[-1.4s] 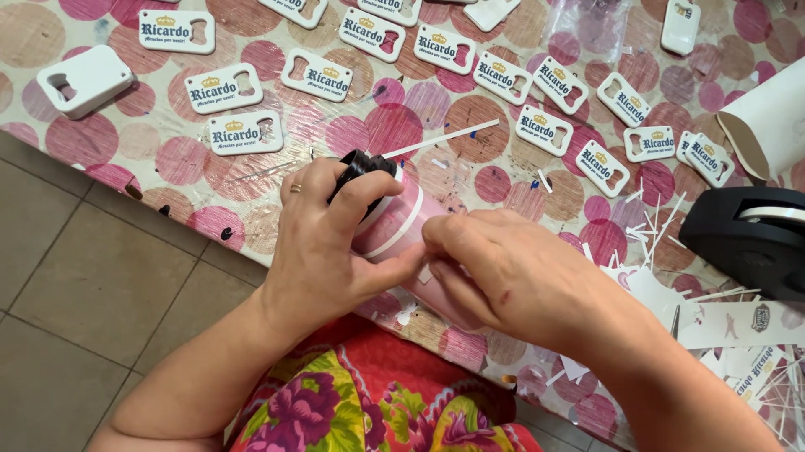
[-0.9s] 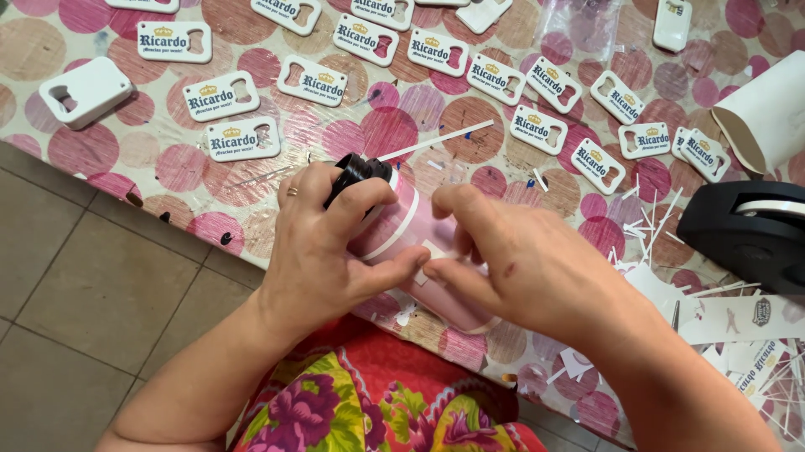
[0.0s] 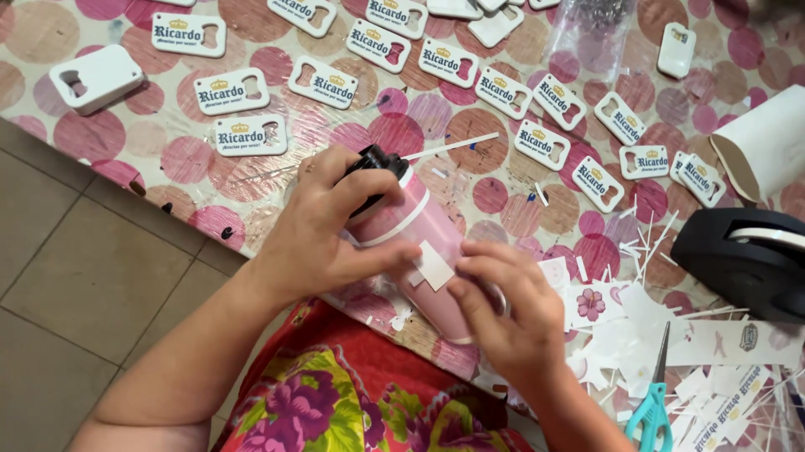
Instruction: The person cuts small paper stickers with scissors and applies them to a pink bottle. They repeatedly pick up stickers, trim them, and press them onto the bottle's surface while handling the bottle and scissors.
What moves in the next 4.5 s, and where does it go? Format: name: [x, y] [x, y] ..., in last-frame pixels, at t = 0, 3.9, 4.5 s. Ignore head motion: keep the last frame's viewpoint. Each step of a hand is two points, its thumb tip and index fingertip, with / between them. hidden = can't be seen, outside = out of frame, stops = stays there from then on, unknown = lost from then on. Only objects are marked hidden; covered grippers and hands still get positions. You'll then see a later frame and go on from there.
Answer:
pink bottle with black top: [413, 246] [421, 191] [530, 213]
left hand: [414, 251]/[397, 194] [434, 88]/[420, 117] [627, 367]/[646, 355]
right hand: [454, 284]/[465, 263] [605, 370]/[601, 355] [691, 408]/[695, 398]

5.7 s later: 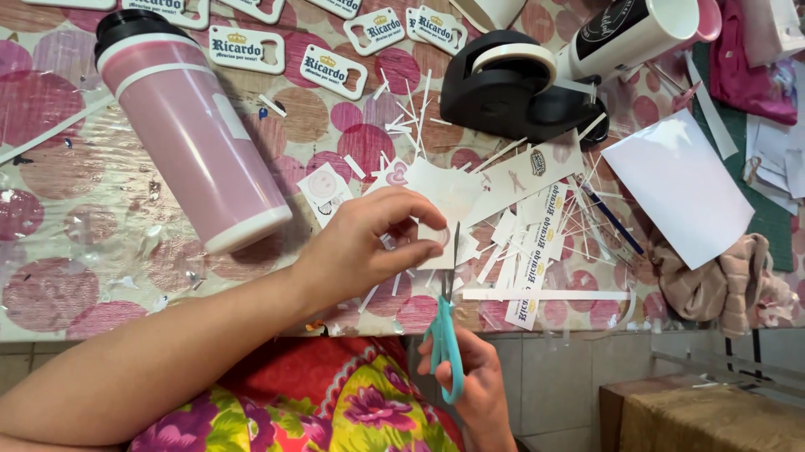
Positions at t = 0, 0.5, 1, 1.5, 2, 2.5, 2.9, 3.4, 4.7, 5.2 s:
turquoise-handled scissors: [445, 316] [445, 312] [446, 313] [446, 311] [450, 306] [464, 322] [457, 320] [477, 316] [458, 317] [458, 316]
small rainbow paper sticker: [435, 247] [434, 249] [436, 249] [433, 250] [434, 252] [424, 244] [414, 261] [419, 247] [446, 259] [445, 260]
left hand: [440, 250]/[441, 232] [438, 258]/[444, 237] [440, 258]/[444, 237] [439, 258]/[444, 237] [435, 262]/[439, 236] [428, 243]/[443, 200] [424, 267]/[447, 218] [429, 244]/[433, 231] [443, 267]/[431, 273] [447, 268]/[438, 267]
right hand: [442, 366]/[422, 350] [439, 357]/[419, 346] [439, 360]/[419, 343] [432, 350]/[421, 349] [433, 345]/[426, 346] [459, 361]/[453, 355] [451, 364]/[456, 367] [467, 358]/[460, 350] [449, 358]/[434, 353] [448, 357]/[435, 355]

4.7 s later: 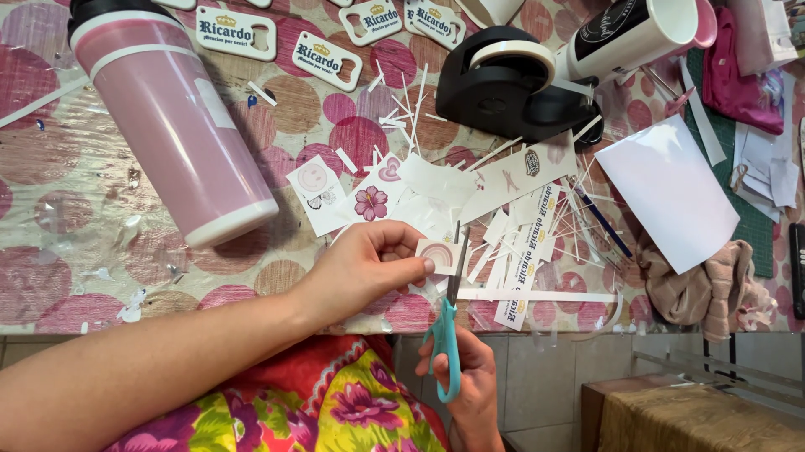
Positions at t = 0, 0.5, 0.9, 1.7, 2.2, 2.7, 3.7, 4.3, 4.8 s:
pink bottle with black top: [172, 119] [172, 119] [172, 119] [172, 119] [172, 119] [172, 119] [193, 133] [93, 180] [131, 199]
turquoise-handled scissors: [448, 314] [448, 313] [448, 310] [442, 312] [454, 306] [458, 249] stops
small rainbow paper sticker: [438, 256] [437, 257] [431, 253] [444, 249] [445, 247] [382, 283] [357, 285] [308, 283] [297, 267]
left hand: [434, 264]/[423, 269] [438, 265]/[429, 263] [432, 247]/[428, 250] [439, 254]/[424, 258] [435, 256]/[421, 257] [360, 316]/[359, 309] [114, 4]/outside outside outside
right hand: [438, 356]/[423, 350] [437, 354]/[423, 352] [433, 350]/[423, 350] [431, 353]/[419, 351] [440, 332]/[434, 339] [400, 316]/[421, 264] [357, 301]/[353, 290] [326, 291]/[321, 283] [319, 269]/[314, 259]

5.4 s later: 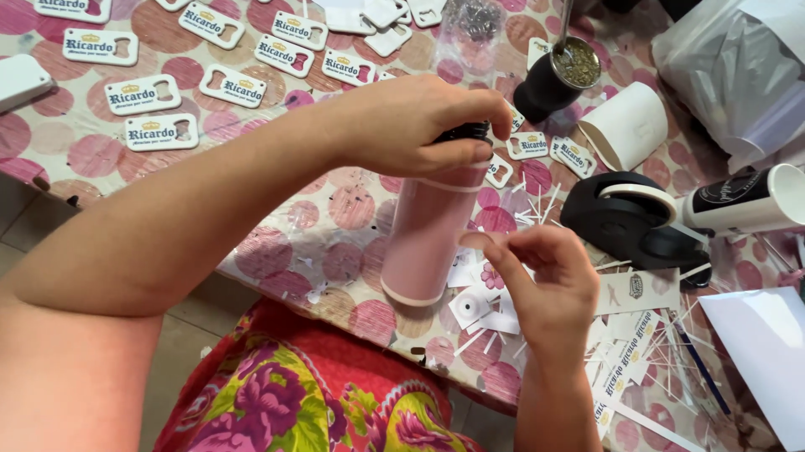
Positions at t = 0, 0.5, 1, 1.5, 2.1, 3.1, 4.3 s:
pink bottle with black top: [430, 220] [430, 219] [423, 209] [407, 199] [395, 186] [436, 169] [436, 169]
small rainbow paper sticker: [479, 241] [443, 210] [438, 213] [411, 208] [389, 193] hidden hidden
left hand: [485, 154]/[501, 138] [443, 192]/[490, 152] [422, 169]/[463, 141] [387, 177]/[436, 138] [378, 154]/[410, 122] [646, 207]/[671, 207] [614, 157]/[669, 153]
right hand: [490, 248]/[513, 242] [457, 217]/[474, 212] [432, 235]/[443, 224] [402, 241]/[400, 212] [392, 196]/[395, 175] [696, 226]/[693, 230] [673, 257]/[694, 222]

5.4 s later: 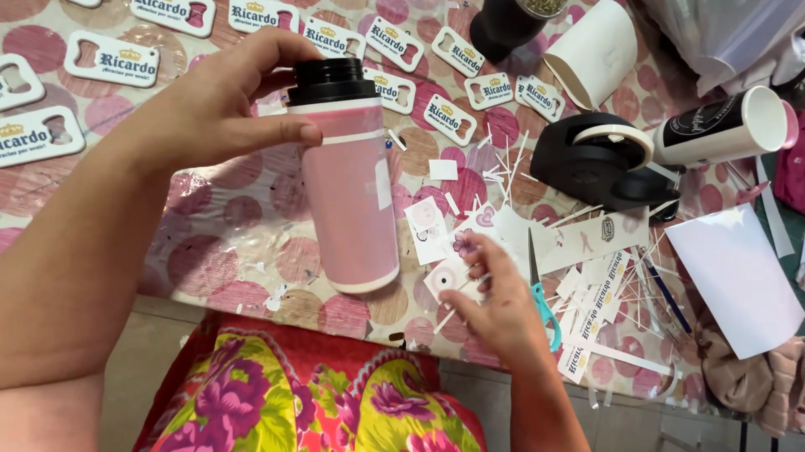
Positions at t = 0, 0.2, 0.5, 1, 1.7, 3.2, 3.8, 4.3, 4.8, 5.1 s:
pink bottle with black top: [348, 182] [353, 190] [335, 193] [304, 172] [310, 174] [301, 174] [339, 195] [371, 187] [347, 183] [359, 189]
small rainbow paper sticker: [443, 169] [443, 169] [443, 169] [443, 169] [443, 173] [426, 243] [438, 221] [446, 190] [438, 149] [430, 144]
short strip of tape: hidden hidden hidden hidden hidden [458, 312] [525, 197] [528, 146] [566, 75] [552, 64]
left hand: [314, 134]/[323, 68] [317, 144]/[328, 70] [274, 167]/[296, 85] [222, 157]/[237, 91] [274, 129]/[297, 52] [247, 100]/[296, 40] [336, 176]/[335, 29] [360, 174]/[375, 107] [309, 151]/[368, 149] [314, 150]/[393, 147]
right hand: [446, 291]/[473, 230] [472, 265]/[497, 209] [471, 253]/[495, 199] [451, 178]/[453, 125] [447, 188]/[448, 132] [450, 261]/[472, 314] [456, 231]/[534, 192] [465, 193]/[547, 133] [467, 148]/[582, 57] [452, 144]/[560, 41]

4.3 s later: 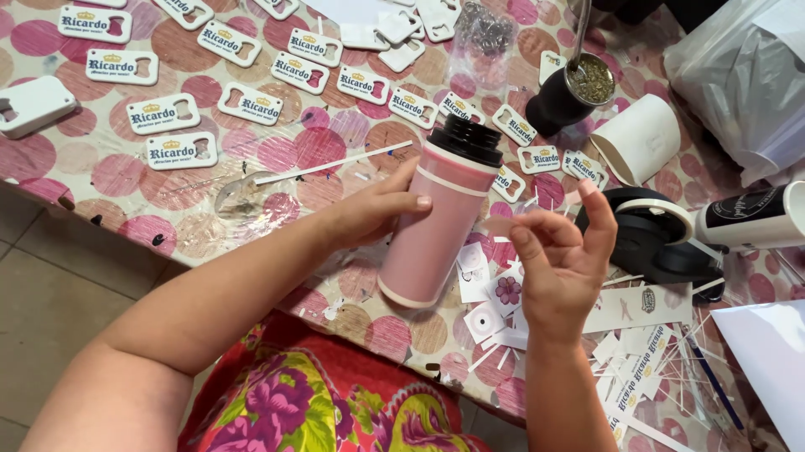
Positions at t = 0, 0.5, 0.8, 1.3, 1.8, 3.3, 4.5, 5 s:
pink bottle with black top: [436, 216] [414, 209] [421, 209] [432, 199] stops
small rainbow paper sticker: [499, 226] [501, 187] [497, 182] [486, 196] [441, 203] [433, 207] [432, 217] [428, 230]
short strip of tape: [574, 197] [609, 142] [598, 133] [575, 139] hidden hidden hidden hidden
left hand: [428, 205]/[444, 156] [389, 182]/[434, 188] [399, 179]/[457, 188] [418, 178]/[438, 158] [416, 178]/[441, 153] [425, 203]/[441, 151] [429, 219]/[444, 160] [423, 248]/[434, 145]
right hand: [515, 231]/[591, 188] [524, 190]/[622, 130] [512, 184]/[604, 117] [501, 198]/[574, 140] [457, 204]/[521, 130] [445, 203]/[504, 130] [441, 221]/[513, 161] [440, 232]/[521, 167]

